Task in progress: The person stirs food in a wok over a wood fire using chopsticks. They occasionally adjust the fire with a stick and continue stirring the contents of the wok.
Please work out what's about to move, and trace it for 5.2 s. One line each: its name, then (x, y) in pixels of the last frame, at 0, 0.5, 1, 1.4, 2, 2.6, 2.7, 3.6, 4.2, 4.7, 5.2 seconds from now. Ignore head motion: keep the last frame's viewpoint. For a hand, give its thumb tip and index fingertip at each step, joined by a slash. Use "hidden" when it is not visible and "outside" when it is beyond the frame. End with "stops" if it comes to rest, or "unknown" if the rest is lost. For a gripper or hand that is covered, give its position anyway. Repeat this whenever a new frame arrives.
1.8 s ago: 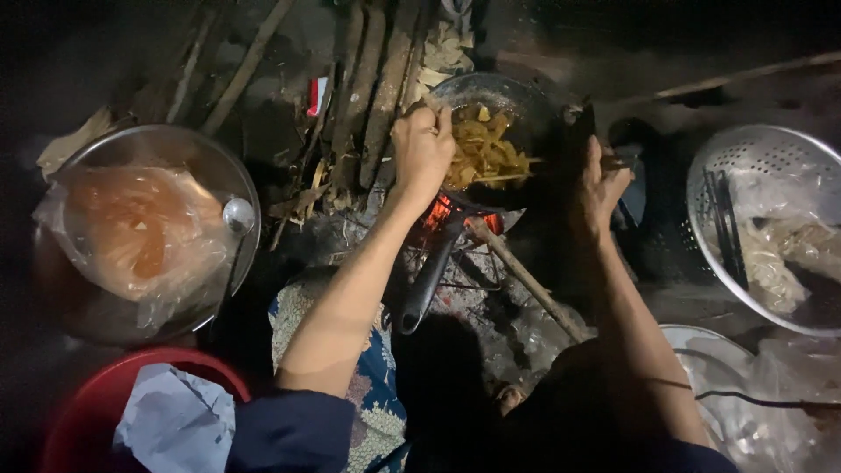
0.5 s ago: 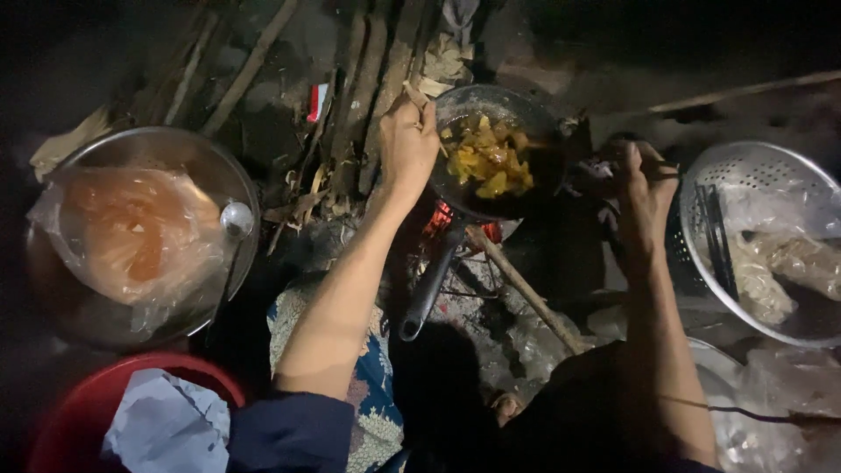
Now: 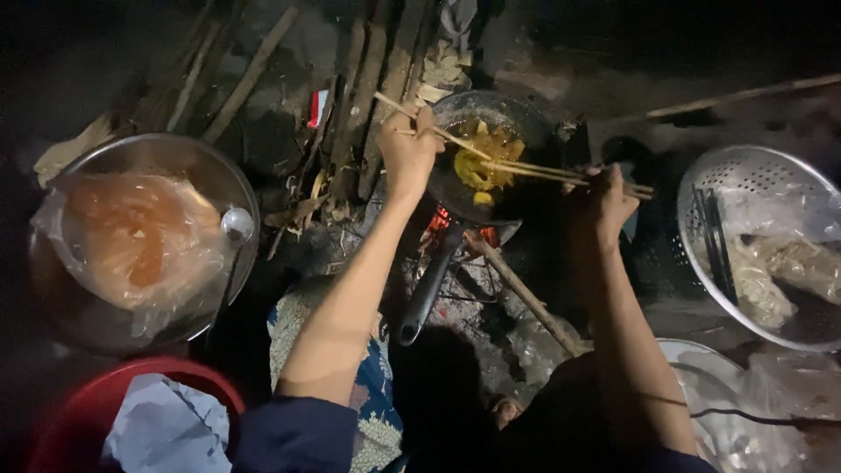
pair of wooden chopsticks: (432, 127) (427, 134) (428, 122) (428, 121) (440, 124) (454, 138) (447, 135) (436, 127) (426, 139) (434, 129) (440, 149)
pair of wooden chopsticks: (568, 176) (547, 179) (567, 169) (593, 160) (542, 176) (557, 171) (583, 171) (564, 146) (560, 184) (572, 168) (545, 183)
left hand: (429, 109)/(439, 123) (431, 118)/(431, 138) (420, 106)/(427, 119) (424, 108)/(432, 116) (437, 112)/(440, 134) (471, 131)/(463, 150) (466, 130)/(457, 153) (442, 113)/(434, 140) (423, 123)/(426, 122) (440, 114)/(442, 127) (454, 138)/(449, 139)
right hand: (612, 158)/(609, 171) (577, 149)/(571, 153) (619, 153)/(597, 168) (628, 144)/(612, 158) (584, 155)/(563, 167) (579, 149)/(578, 175) (594, 147)/(593, 169) (576, 129)/(573, 135) (598, 159)/(585, 183) (601, 145)/(591, 153) (543, 167)/(544, 179)

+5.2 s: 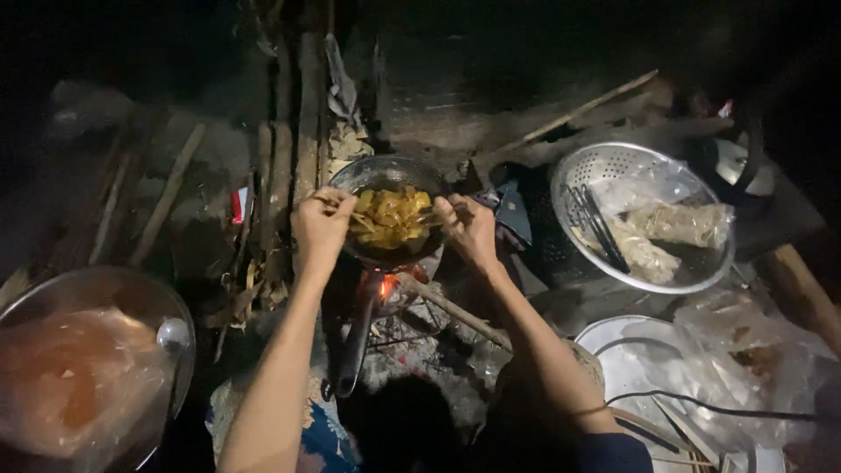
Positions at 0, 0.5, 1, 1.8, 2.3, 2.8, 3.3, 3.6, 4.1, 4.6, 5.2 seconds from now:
pair of wooden chopsticks: (344, 213) (335, 204) (333, 211) (325, 201) (330, 208) (329, 199) (326, 203) (328, 203) (327, 197) (332, 205) (330, 198)
pair of wooden chopsticks: (444, 215) (457, 207) (456, 200) (455, 207) (437, 213) (450, 205) (434, 207) (434, 213) (447, 199) (444, 211) (467, 190)
left hand: (354, 201)/(350, 203) (340, 194)/(340, 198) (327, 191)/(331, 203) (311, 187)/(322, 198) (319, 190)/(326, 218) (318, 184)/(327, 208) (312, 192)/(324, 216) (317, 189)/(328, 207) (311, 185)/(322, 194) (318, 190)/(330, 210) (311, 187)/(320, 192)
right hand: (436, 203)/(443, 213) (450, 188)/(448, 205) (466, 184)/(460, 189) (478, 185)/(477, 203) (445, 193)/(438, 197) (474, 192)/(469, 200) (452, 187)/(442, 194) (461, 195)/(448, 204) (471, 179)/(461, 182) (474, 188)/(460, 199) (474, 175)/(468, 184)

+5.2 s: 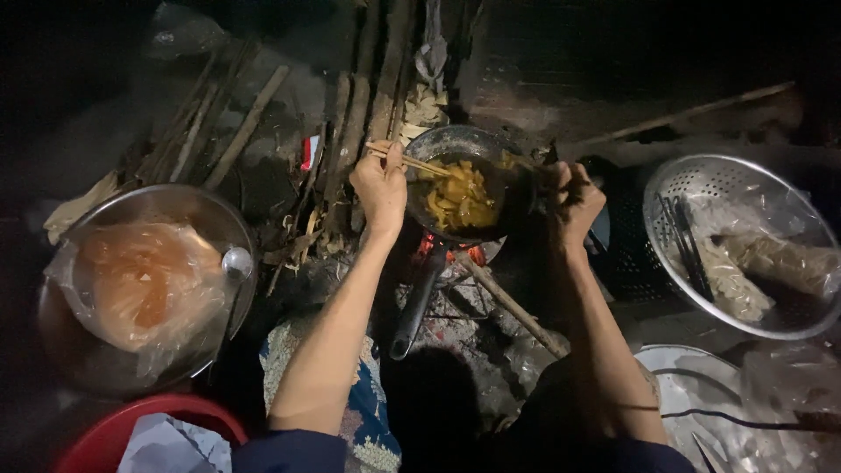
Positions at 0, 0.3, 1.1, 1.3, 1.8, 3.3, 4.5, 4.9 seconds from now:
pair of wooden chopsticks: (409, 160) (408, 159) (406, 169) (413, 172) (407, 160) (417, 180) (413, 166) (402, 163)
pair of wooden chopsticks: (552, 180) (539, 177) (547, 189) (515, 197) (533, 193) (529, 204) (526, 196) (512, 189)
left hand: (393, 146)/(400, 152) (390, 146)/(399, 153) (406, 149)/(410, 157) (407, 157)/(411, 166) (395, 144)/(404, 151) (420, 158)/(417, 183) (407, 146)/(412, 167) (398, 146)/(402, 163)
right hand: (564, 166)/(553, 173) (560, 164)/(550, 180) (575, 166)/(576, 172) (523, 176)/(520, 185) (579, 177)/(561, 191) (557, 178)/(560, 194) (568, 178)/(557, 195) (548, 168)/(534, 169)

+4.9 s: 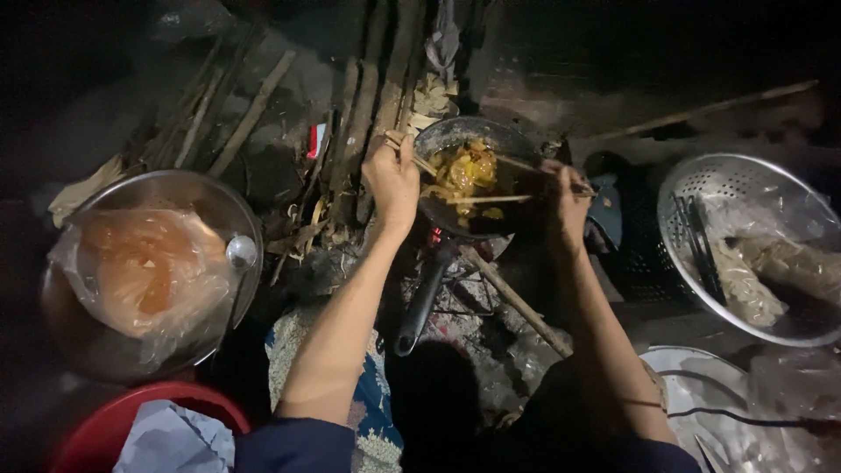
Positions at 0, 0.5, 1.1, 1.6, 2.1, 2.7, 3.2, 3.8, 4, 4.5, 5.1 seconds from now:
pair of wooden chopsticks: (523, 183) (528, 197) (555, 193) (549, 192) (573, 186) (529, 204) (543, 176) (528, 197) (539, 189) (521, 176) (527, 195)
right hand: (561, 162)/(547, 163) (569, 175)/(551, 190) (580, 164)/(580, 171) (583, 173)/(576, 187) (614, 160)/(614, 171) (567, 171)/(575, 188) (581, 162)/(570, 164) (568, 177)/(552, 192) (573, 172)/(553, 184) (558, 159)/(549, 167) (560, 180)/(548, 186)

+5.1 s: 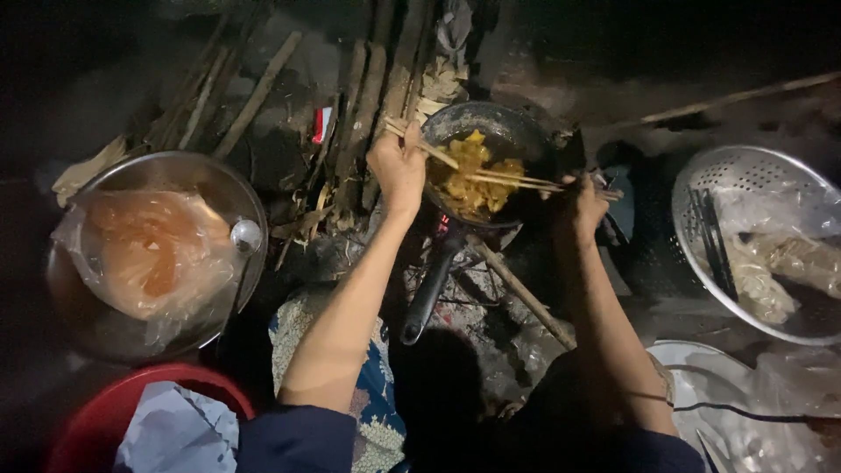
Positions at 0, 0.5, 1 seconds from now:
pair of wooden chopsticks: (541, 184) (581, 178) (563, 171)
left hand: (416, 121)/(420, 136) (436, 129)/(431, 155) (421, 115)/(427, 124)
right hand: (576, 170)/(563, 176) (593, 150)/(595, 158) (615, 156)/(598, 167)

